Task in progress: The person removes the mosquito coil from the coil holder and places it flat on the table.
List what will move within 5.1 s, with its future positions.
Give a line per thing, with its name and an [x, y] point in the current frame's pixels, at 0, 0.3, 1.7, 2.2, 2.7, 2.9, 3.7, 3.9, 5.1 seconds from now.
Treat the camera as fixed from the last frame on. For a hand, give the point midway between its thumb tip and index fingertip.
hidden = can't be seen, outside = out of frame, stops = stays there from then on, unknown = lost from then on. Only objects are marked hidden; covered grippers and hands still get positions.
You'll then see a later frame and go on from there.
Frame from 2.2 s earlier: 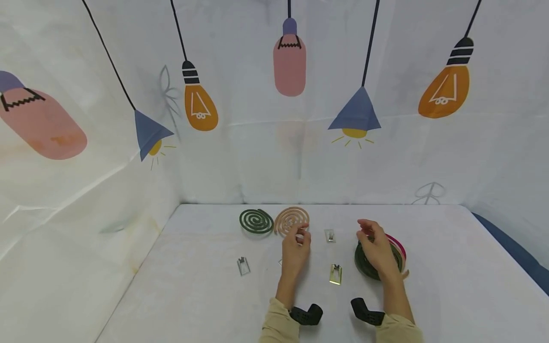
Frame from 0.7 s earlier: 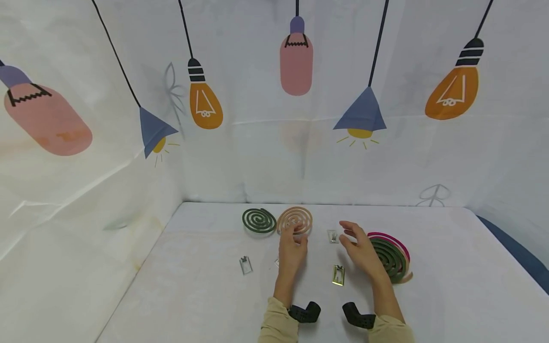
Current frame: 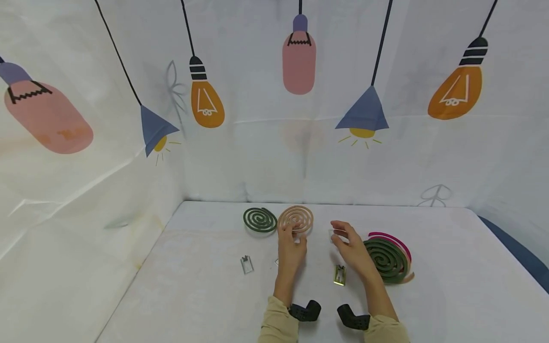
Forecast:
tan mosquito coil: [296, 221] [299, 223] [305, 227] [304, 225] [304, 224] [305, 224] [313, 223] [314, 223] [318, 224]
left hand: [303, 233] [301, 232] [301, 233] [294, 228] [293, 226] [293, 227] [299, 227] [299, 227] [303, 227]

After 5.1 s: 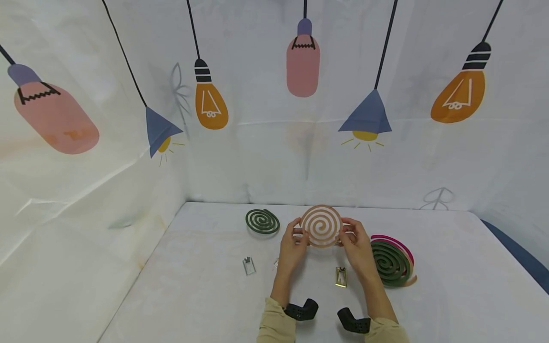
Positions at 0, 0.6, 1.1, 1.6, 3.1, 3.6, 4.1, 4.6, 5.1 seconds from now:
tan mosquito coil: [321, 226] [322, 226] [326, 229] [331, 230] [337, 232] [339, 233] stops
left hand: [306, 229] [307, 229] [312, 233] [317, 234] [321, 235] [323, 236] stops
right hand: [343, 228] [344, 228] [345, 231] [350, 230] [358, 231] [361, 230] stops

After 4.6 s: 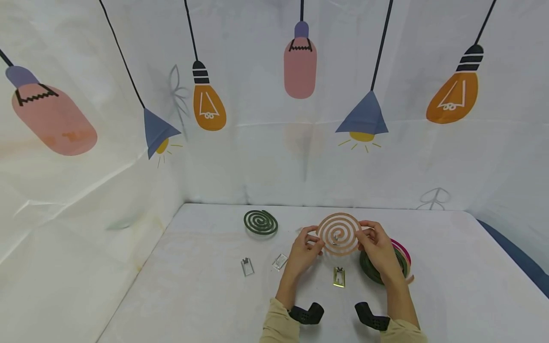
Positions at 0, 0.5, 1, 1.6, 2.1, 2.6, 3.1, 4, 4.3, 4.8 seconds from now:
tan mosquito coil: [339, 233] [339, 234] [339, 234] [341, 235] [342, 235] [346, 236] [350, 237] [358, 239] [359, 240] [363, 242]
left hand: [323, 237] [323, 237] [324, 237] [324, 238] [325, 239] [328, 239] [332, 241] [340, 244] [341, 245] [344, 247]
right hand: [360, 229] [360, 229] [361, 230] [362, 231] [364, 231] [367, 231] [372, 231] [380, 232] [381, 231] [384, 232]

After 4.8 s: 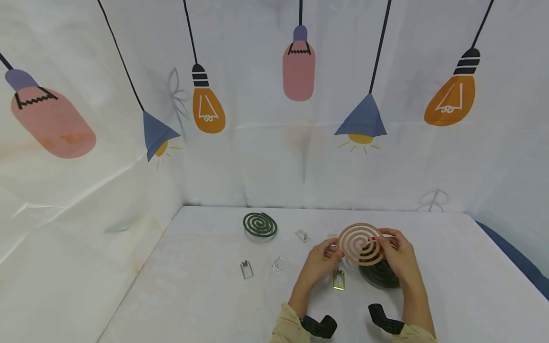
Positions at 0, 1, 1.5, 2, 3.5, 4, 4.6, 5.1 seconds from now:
tan mosquito coil: [362, 244] [370, 248] [371, 251] [375, 254] [376, 259] stops
left hand: [344, 249] [351, 256] [353, 259] [355, 262] [347, 254] [337, 244] [327, 237] [314, 231]
right hand: [383, 234] [389, 236] [390, 241] [391, 241] [382, 237] [372, 232] [361, 231] [350, 231]

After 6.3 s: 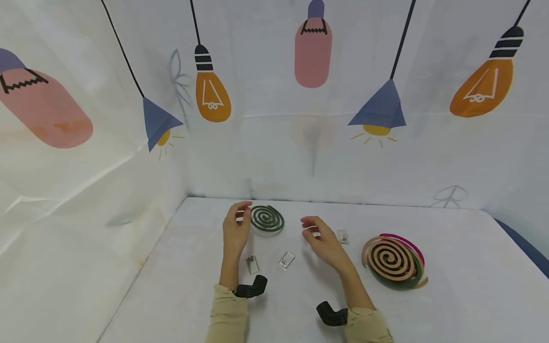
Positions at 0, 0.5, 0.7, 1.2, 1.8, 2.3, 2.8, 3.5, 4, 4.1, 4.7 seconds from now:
left hand: [249, 208] [221, 219] [224, 219] [229, 218] [236, 219] [242, 215] stops
right hand: [303, 228] [284, 216] [278, 215] [272, 220] [270, 227] [267, 231] [267, 232] [271, 226] [275, 221] [275, 221] [277, 215]

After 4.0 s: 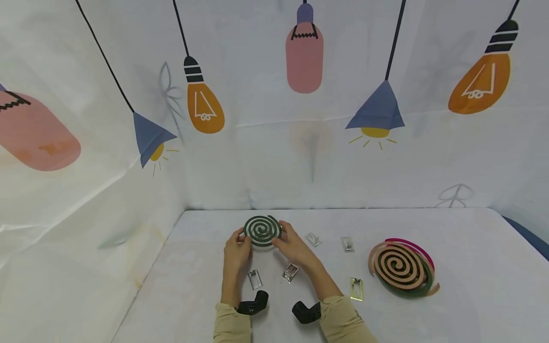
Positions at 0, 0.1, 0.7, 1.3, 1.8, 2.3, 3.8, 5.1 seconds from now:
green mosquito coil: [262, 231] [262, 230] [262, 224] [267, 223] [272, 226] [275, 225] [285, 223] [312, 225]
left hand: [245, 235] [245, 235] [244, 231] [250, 227] [255, 228] [258, 227] [268, 222] [296, 226]
right hand: [276, 232] [276, 232] [278, 226] [286, 219] [287, 224] [290, 222] [301, 217] [328, 219]

